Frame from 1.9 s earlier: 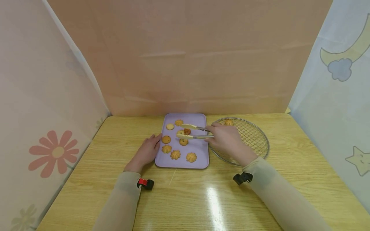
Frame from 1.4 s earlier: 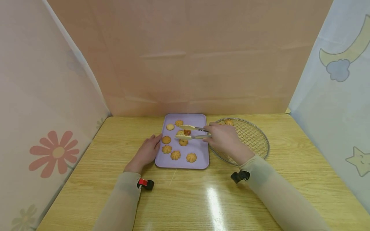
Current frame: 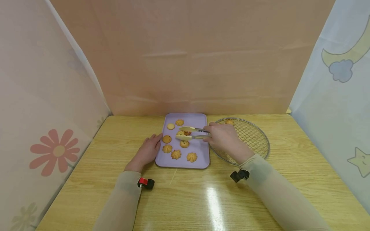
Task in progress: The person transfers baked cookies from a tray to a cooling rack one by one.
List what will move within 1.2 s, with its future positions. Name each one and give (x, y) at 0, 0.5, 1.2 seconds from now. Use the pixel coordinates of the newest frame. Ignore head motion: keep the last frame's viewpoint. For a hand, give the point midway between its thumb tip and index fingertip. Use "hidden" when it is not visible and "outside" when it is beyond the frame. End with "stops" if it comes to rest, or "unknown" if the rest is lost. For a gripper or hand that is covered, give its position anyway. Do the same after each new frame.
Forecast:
metal tongs with cream tips: (197, 133) (197, 131) (208, 129)
round chocolate chip cookie: (180, 133) (181, 130) (191, 125)
right hand: (207, 136) (208, 135) (218, 134)

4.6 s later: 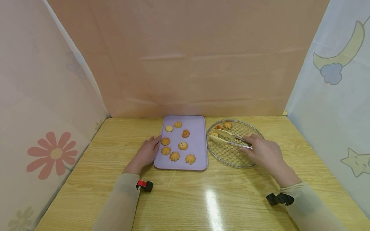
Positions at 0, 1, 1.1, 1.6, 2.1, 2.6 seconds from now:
metal tongs with cream tips: (232, 139) (233, 137) (232, 137) (227, 134) (214, 131) (208, 134)
right hand: (244, 145) (245, 144) (245, 143) (239, 139) (226, 136) (221, 138)

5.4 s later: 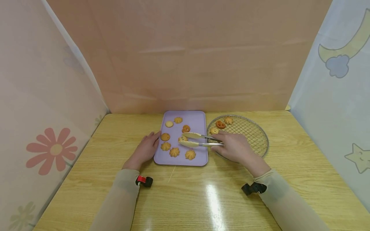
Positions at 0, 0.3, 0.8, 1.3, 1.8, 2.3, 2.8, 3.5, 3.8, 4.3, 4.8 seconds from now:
metal tongs with cream tips: (202, 141) (203, 139) (204, 137) (206, 134) (209, 131) (213, 128) (218, 125) (233, 123) (238, 123) (247, 123) (254, 124)
round chocolate chip cookie: (183, 139) (183, 138) (185, 134) (187, 130) (191, 127) (195, 123) (200, 118) (215, 115) (220, 114) (229, 114) (236, 114)
right hand: (215, 144) (216, 142) (217, 140) (221, 137) (224, 135) (227, 133) (233, 130) (247, 129) (252, 129) (261, 129) (267, 130)

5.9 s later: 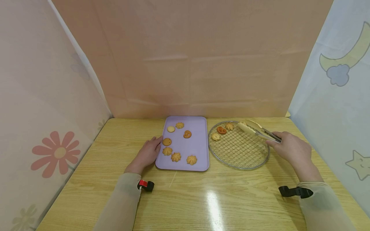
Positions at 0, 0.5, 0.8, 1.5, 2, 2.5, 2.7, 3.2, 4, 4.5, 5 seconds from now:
metal tongs with cream tips: (260, 132) (260, 133) (259, 133) (259, 134) (259, 132) (251, 128) (244, 127) (227, 128) (206, 133) (202, 136) (202, 137)
right hand: (275, 138) (275, 140) (275, 140) (275, 141) (274, 139) (264, 134) (258, 133) (240, 133) (219, 137) (214, 140) (213, 140)

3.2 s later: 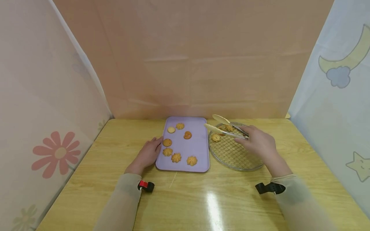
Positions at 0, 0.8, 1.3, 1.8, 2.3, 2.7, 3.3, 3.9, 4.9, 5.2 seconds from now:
metal tongs with cream tips: (227, 129) (206, 134) (202, 137) (202, 138) (202, 137) (202, 137) (202, 138) (203, 136) (213, 133) (216, 132)
brown pretzel-shaped cookie: (188, 135) (188, 135) (188, 135) (188, 135) (188, 134) (189, 134) (189, 134) (189, 131) (198, 127) (201, 125)
right hand: (240, 134) (219, 138) (214, 140) (214, 141) (214, 140) (214, 140) (214, 141) (214, 140) (225, 138) (229, 138)

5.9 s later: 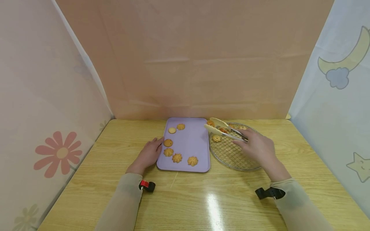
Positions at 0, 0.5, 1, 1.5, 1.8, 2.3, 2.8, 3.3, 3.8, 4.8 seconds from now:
metal tongs with cream tips: (226, 132) (230, 131) (236, 130) (246, 130) (252, 131) (262, 134) (267, 138) (270, 140) stops
brown pretzel-shaped cookie: (210, 123) (214, 122) (220, 121) (228, 120) (234, 121) (243, 124) (250, 128) (253, 131) (254, 133) (254, 135)
right hand: (239, 137) (244, 136) (250, 136) (260, 137) (266, 139) (275, 142) (282, 146) (285, 149) stops

